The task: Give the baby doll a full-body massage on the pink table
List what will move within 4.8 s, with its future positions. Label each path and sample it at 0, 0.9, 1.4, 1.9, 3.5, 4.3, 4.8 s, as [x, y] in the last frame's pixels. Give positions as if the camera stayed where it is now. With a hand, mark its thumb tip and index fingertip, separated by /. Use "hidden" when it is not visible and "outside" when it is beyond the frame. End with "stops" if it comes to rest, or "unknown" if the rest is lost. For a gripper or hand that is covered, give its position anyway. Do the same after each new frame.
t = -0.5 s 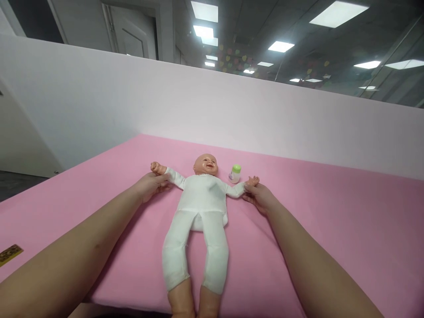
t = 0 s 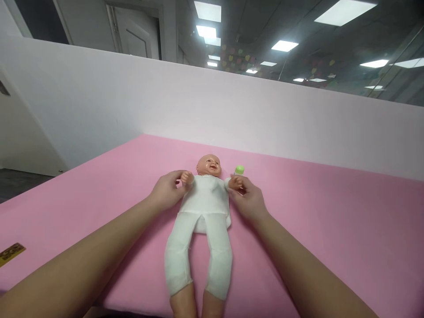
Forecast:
right hand: [232, 190]/[231, 180] [238, 186]/[240, 176] [249, 186]/[249, 184] [235, 187]/[235, 174] [248, 181]/[256, 171] [228, 194]/[223, 185] [251, 186]/[251, 185]

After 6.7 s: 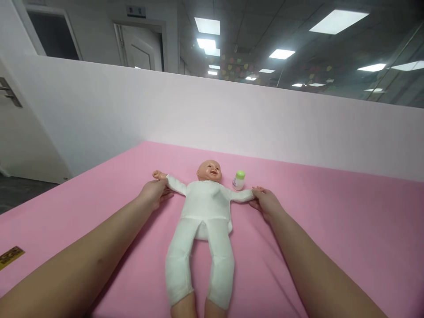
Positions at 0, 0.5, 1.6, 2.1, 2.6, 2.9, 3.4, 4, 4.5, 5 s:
left hand: [172, 180]/[171, 181] [180, 179]/[174, 177] [175, 178]/[174, 181] [174, 177]/[172, 178] [196, 199]/[197, 196] [195, 197]/[195, 194] [171, 179]/[171, 180] [187, 184]/[184, 178] [198, 200]/[201, 195] [168, 173]/[165, 174]
right hand: [252, 189]/[255, 187] [251, 184]/[261, 176] [251, 184]/[258, 181] [252, 186]/[259, 179] [223, 207]/[215, 204] [228, 201]/[223, 193] [252, 190]/[257, 188] [241, 190]/[246, 176] [221, 207]/[217, 206] [246, 184]/[250, 180]

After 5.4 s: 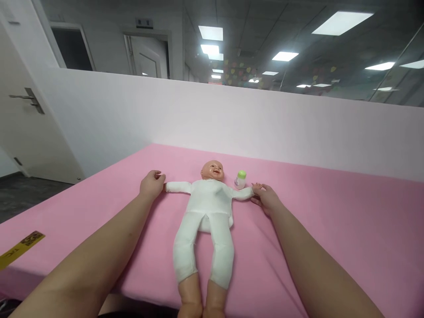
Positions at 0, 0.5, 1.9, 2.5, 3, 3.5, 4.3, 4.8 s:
left hand: [165, 176]/[159, 173] [182, 230]/[180, 207] [200, 214]/[197, 190] [199, 212]/[197, 189] [175, 282]/[176, 244] [171, 305]/[172, 257] [201, 211]/[195, 191] [172, 289]/[169, 250]
right hand: [252, 188]/[259, 183] [250, 188]/[255, 183] [221, 198]/[214, 194] [225, 195]/[224, 191] [254, 188]/[261, 183] [252, 184]/[261, 177] [221, 201]/[215, 197] [252, 182]/[257, 178]

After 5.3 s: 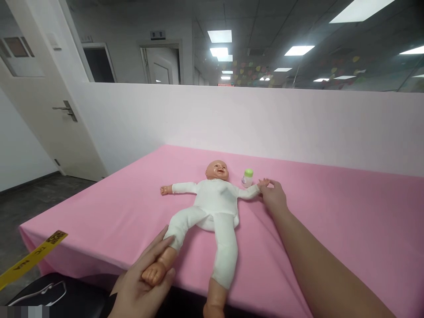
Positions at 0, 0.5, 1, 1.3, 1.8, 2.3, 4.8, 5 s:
left hand: [171, 268]/[167, 237] [195, 216]/[191, 196] [203, 216]/[203, 194] [182, 256]/[182, 226] [179, 274]/[181, 240] [208, 213]/[206, 193] [178, 190]/[174, 187] [182, 185]/[178, 179]
right hand: [260, 184]/[267, 181] [228, 197]/[222, 195] [229, 195]/[223, 189] [250, 182]/[255, 176] [259, 185]/[267, 178] [226, 196]/[221, 194] unknown

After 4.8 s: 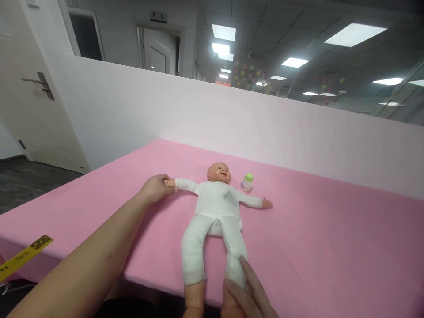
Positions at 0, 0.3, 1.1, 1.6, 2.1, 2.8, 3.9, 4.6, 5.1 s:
left hand: [177, 190]/[171, 185] [182, 185]/[177, 178] [214, 189]/[217, 181] [186, 173]/[183, 173] [200, 176]/[197, 170] [209, 190]/[216, 182] [189, 175]/[184, 172] [210, 190]/[216, 183] [188, 174]/[186, 173]

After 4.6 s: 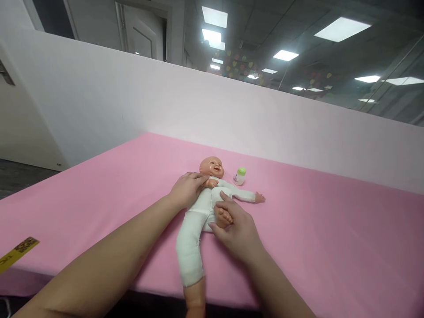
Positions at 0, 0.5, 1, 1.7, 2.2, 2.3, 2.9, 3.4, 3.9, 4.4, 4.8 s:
left hand: [203, 186]/[209, 178] [180, 169]/[178, 169] unknown
right hand: [216, 224]/[216, 205] [228, 270]/[229, 247] [227, 309]/[221, 276] [220, 224]/[221, 207] [231, 271]/[231, 249] [231, 286]/[230, 260] [230, 282]/[232, 257] [220, 219]/[222, 203] [231, 254]/[233, 235] [228, 307]/[223, 278] [231, 260]/[234, 242]

